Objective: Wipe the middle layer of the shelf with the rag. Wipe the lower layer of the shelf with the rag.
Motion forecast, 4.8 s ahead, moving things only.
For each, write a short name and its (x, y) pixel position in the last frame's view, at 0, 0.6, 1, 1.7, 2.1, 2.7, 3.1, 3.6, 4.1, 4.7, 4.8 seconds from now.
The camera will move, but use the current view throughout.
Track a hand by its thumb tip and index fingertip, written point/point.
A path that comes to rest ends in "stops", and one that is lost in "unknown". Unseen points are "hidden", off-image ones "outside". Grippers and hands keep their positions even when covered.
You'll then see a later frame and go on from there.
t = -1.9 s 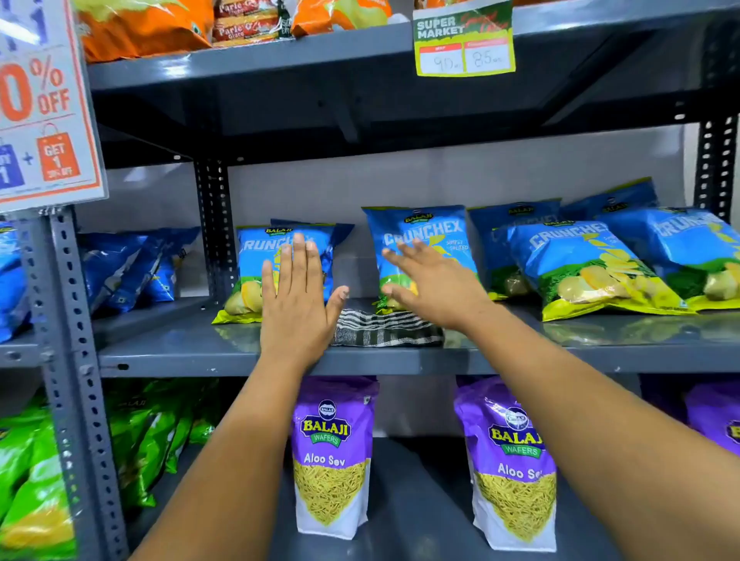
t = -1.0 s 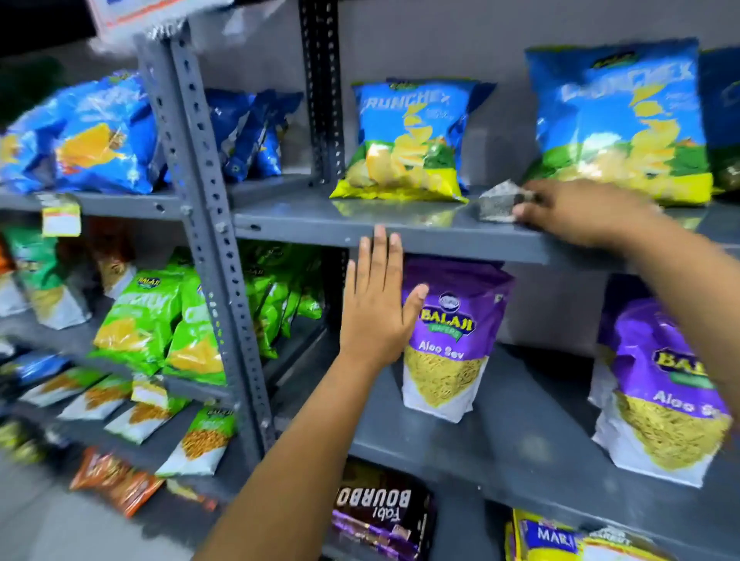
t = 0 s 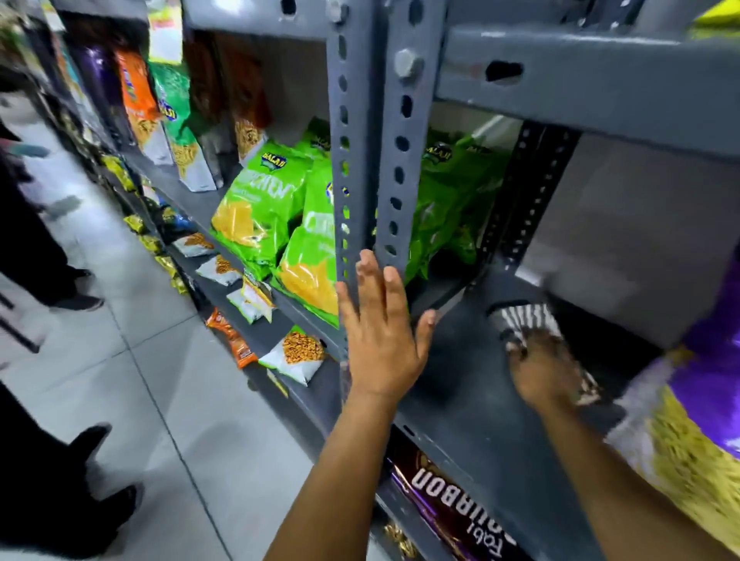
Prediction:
black and white striped rag: (539, 341) (539, 306) (483, 370) (486, 381) (460, 397) (449, 421) (541, 515) outside outside outside outside
left hand: (426, 302)/(382, 260) (425, 306)/(384, 265) (427, 307)/(382, 261) (430, 311)/(379, 262) (427, 312)/(376, 262) (430, 319)/(385, 259) (498, 461)/(466, 392) (577, 475)/(546, 421) stops
right hand: (515, 349)/(527, 338) (511, 309)/(530, 294) (434, 370)/(420, 349) (458, 375)/(451, 361) (447, 401)/(433, 378) (426, 440)/(421, 406) (516, 542)/(506, 494) outside outside outside outside

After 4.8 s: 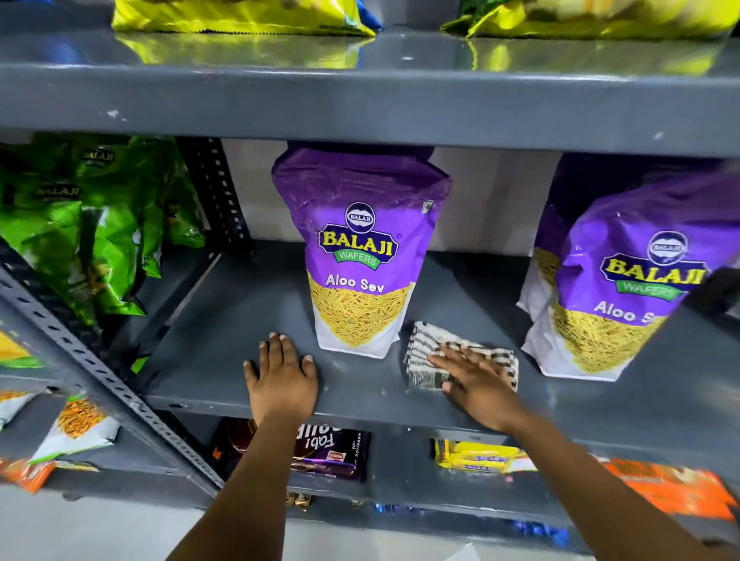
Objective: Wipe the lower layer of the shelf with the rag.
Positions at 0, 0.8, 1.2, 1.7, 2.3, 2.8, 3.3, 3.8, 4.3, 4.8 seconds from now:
black and white striped rag: (457, 360) (390, 395) (484, 424) (423, 381) (446, 402) (669, 450) (667, 383) (636, 316) (689, 337) outside
left hand: (303, 353)/(280, 330) (303, 354)/(280, 332) (303, 355)/(280, 332) (304, 355)/(280, 332) (372, 372)/(355, 345) (499, 372)/(468, 342) (509, 366)/(475, 338) (531, 371)/(475, 352) (534, 371)/(474, 343) (512, 370)/(476, 344)
right hand: (442, 380)/(426, 354) (355, 377)/(385, 344) (487, 404)/(487, 386) (420, 367)/(436, 331) (431, 394)/(428, 364) (668, 446)/(646, 414) (657, 375)/(650, 346) (613, 302)/(610, 281) (682, 320)/(713, 309) outside

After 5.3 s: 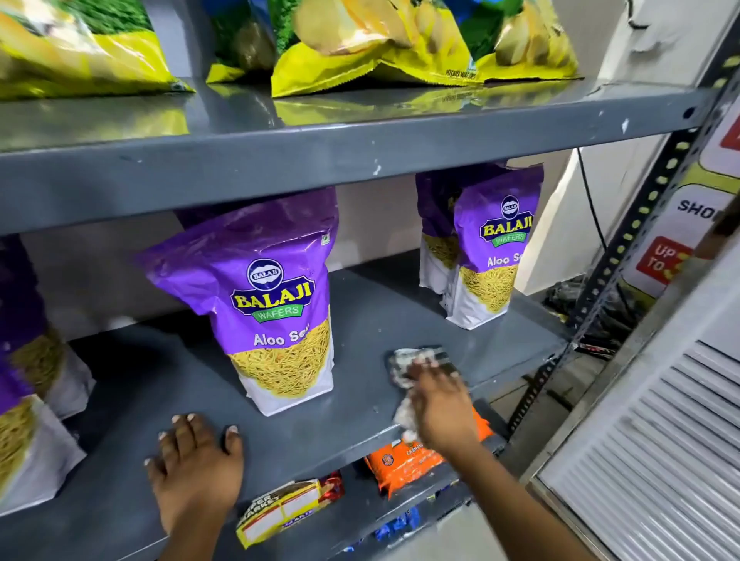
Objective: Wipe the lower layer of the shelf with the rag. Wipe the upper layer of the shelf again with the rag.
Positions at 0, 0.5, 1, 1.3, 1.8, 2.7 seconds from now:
black and white striped rag: (423, 385) (523, 359) (354, 427) (140, 514) outside hidden
left hand: (227, 430)/(189, 419) (224, 431)/(189, 413) outside outside outside unknown
right hand: (416, 392)/(413, 376) (531, 370)/(500, 346) (353, 443)/(313, 458) (158, 540)/outside outside unknown

